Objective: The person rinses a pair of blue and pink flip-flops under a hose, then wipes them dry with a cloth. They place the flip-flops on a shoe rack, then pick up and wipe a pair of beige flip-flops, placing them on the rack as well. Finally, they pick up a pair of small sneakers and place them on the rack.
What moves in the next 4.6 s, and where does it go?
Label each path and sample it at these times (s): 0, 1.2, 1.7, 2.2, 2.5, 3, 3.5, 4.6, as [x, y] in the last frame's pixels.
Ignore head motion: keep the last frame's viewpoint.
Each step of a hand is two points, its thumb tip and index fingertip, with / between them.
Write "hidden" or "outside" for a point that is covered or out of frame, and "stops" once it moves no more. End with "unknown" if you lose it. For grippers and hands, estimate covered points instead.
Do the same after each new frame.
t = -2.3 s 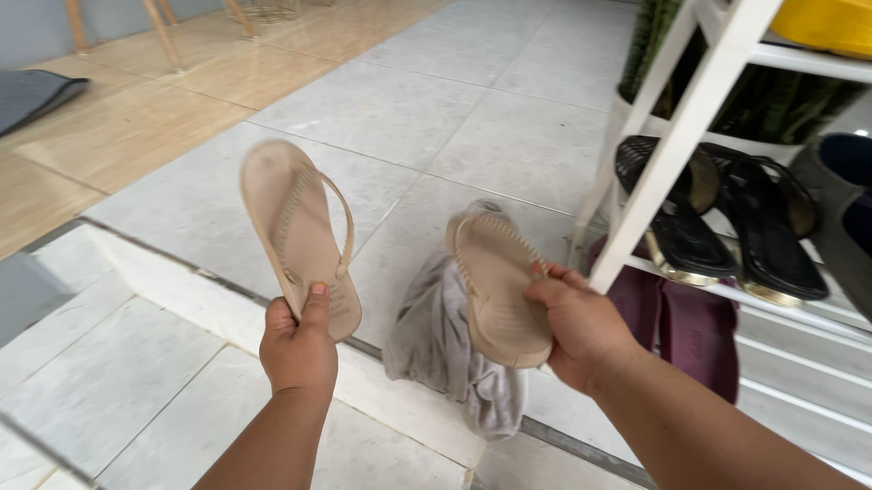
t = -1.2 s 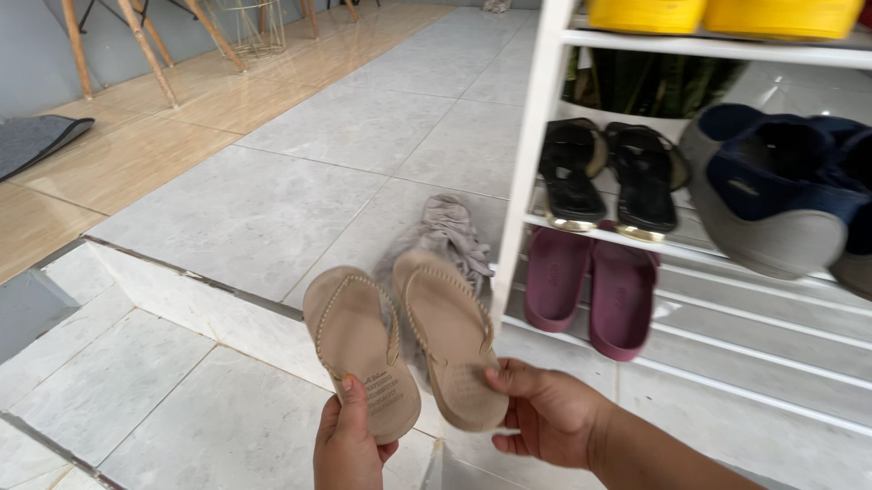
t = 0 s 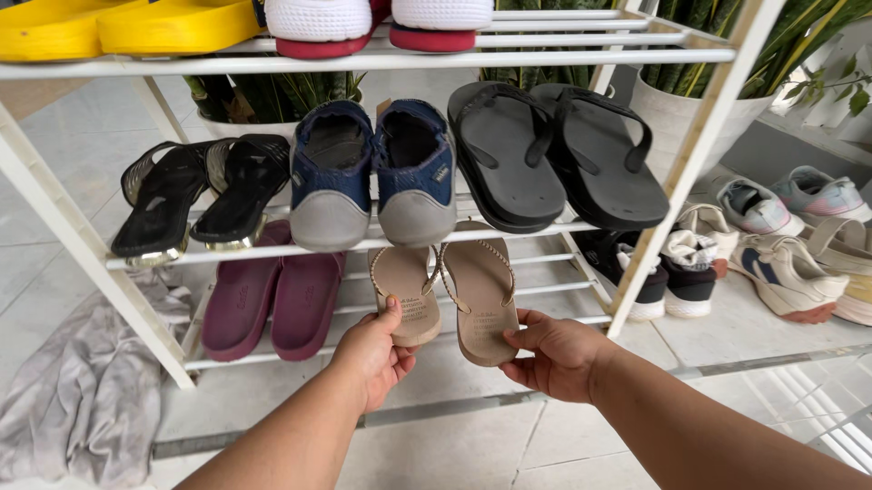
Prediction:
beige flip-flop: [405, 289] [370, 290] [370, 294] [390, 280] stops
beige flip-flop: [480, 297] [437, 294] [433, 257] stops
small grey and pink sneaker: [756, 207] [756, 207] [756, 207] [756, 207] [756, 207] [756, 207] [756, 207] [734, 204]
small grey and pink sneaker: [820, 193] [820, 193] [820, 193] [820, 193] [820, 193] [820, 193] [820, 193] [781, 205]
left hand: [394, 296]/[410, 314] [382, 335]/[376, 315] [392, 340]/[362, 330] [500, 310]/[545, 342] outside [770, 360]/[773, 391] [810, 218]/[807, 251] [738, 226]/[709, 215]
right hand: [508, 329]/[497, 318] [460, 319]/[470, 299] [469, 310]/[476, 320] [548, 350]/[511, 324] [818, 339]/[710, 346] outside/[848, 354] [777, 271]/[751, 273] [799, 223]/[804, 206]

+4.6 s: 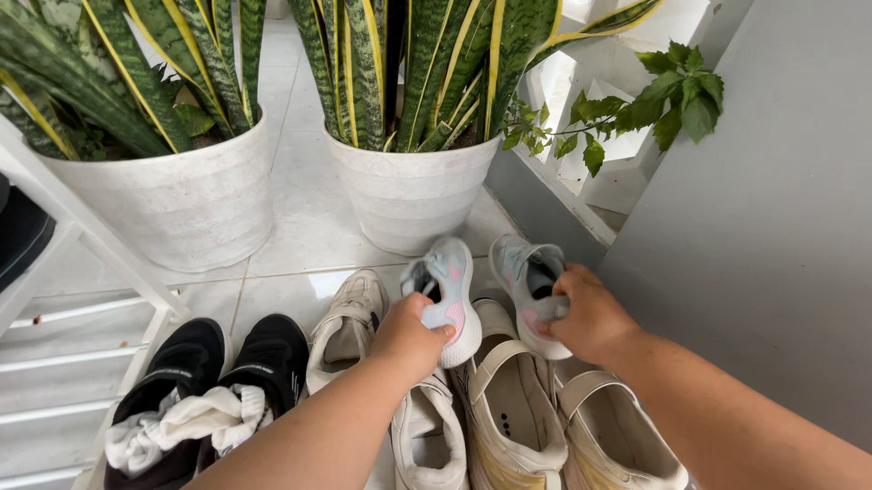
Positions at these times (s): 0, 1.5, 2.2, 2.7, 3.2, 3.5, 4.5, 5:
small grey and pink sneaker: [446, 297] hidden outside outside outside outside outside hidden
small grey and pink sneaker: [531, 290] outside outside outside outside [23, 448] outside hidden

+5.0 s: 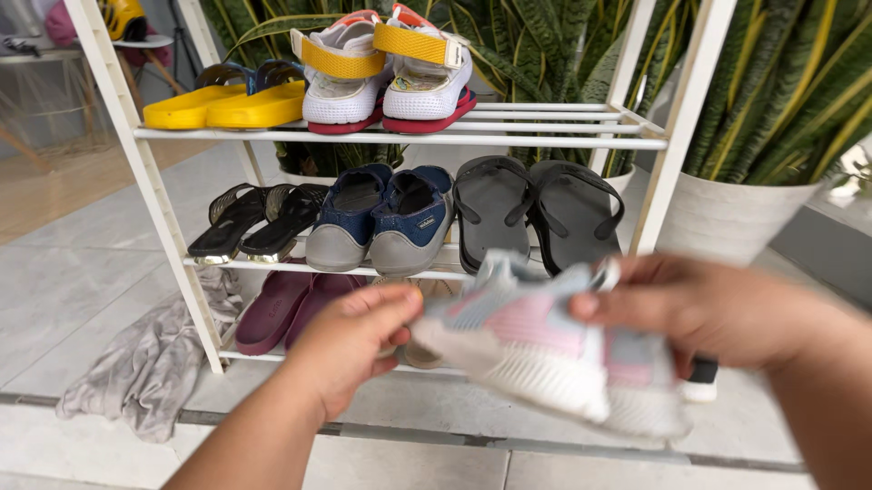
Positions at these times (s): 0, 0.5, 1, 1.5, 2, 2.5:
small grey and pink sneaker: [515, 338] [581, 19] [547, 79] [538, 75] [538, 77] [532, 82]
small grey and pink sneaker: [638, 361] [696, 61] [620, 83] [616, 77] [610, 76] [606, 77]
left hand: [416, 298]/[423, 297] [532, 153]/[502, 91] [570, 140]/[499, 48] [560, 138]/[501, 57] [555, 136]/[505, 58] [546, 142]/[488, 84]
right hand: [580, 308]/[593, 316] outside/[674, 20] [592, 110]/[635, 44] [602, 119]/[643, 33] [592, 118]/[640, 41] [588, 132]/[649, 47]

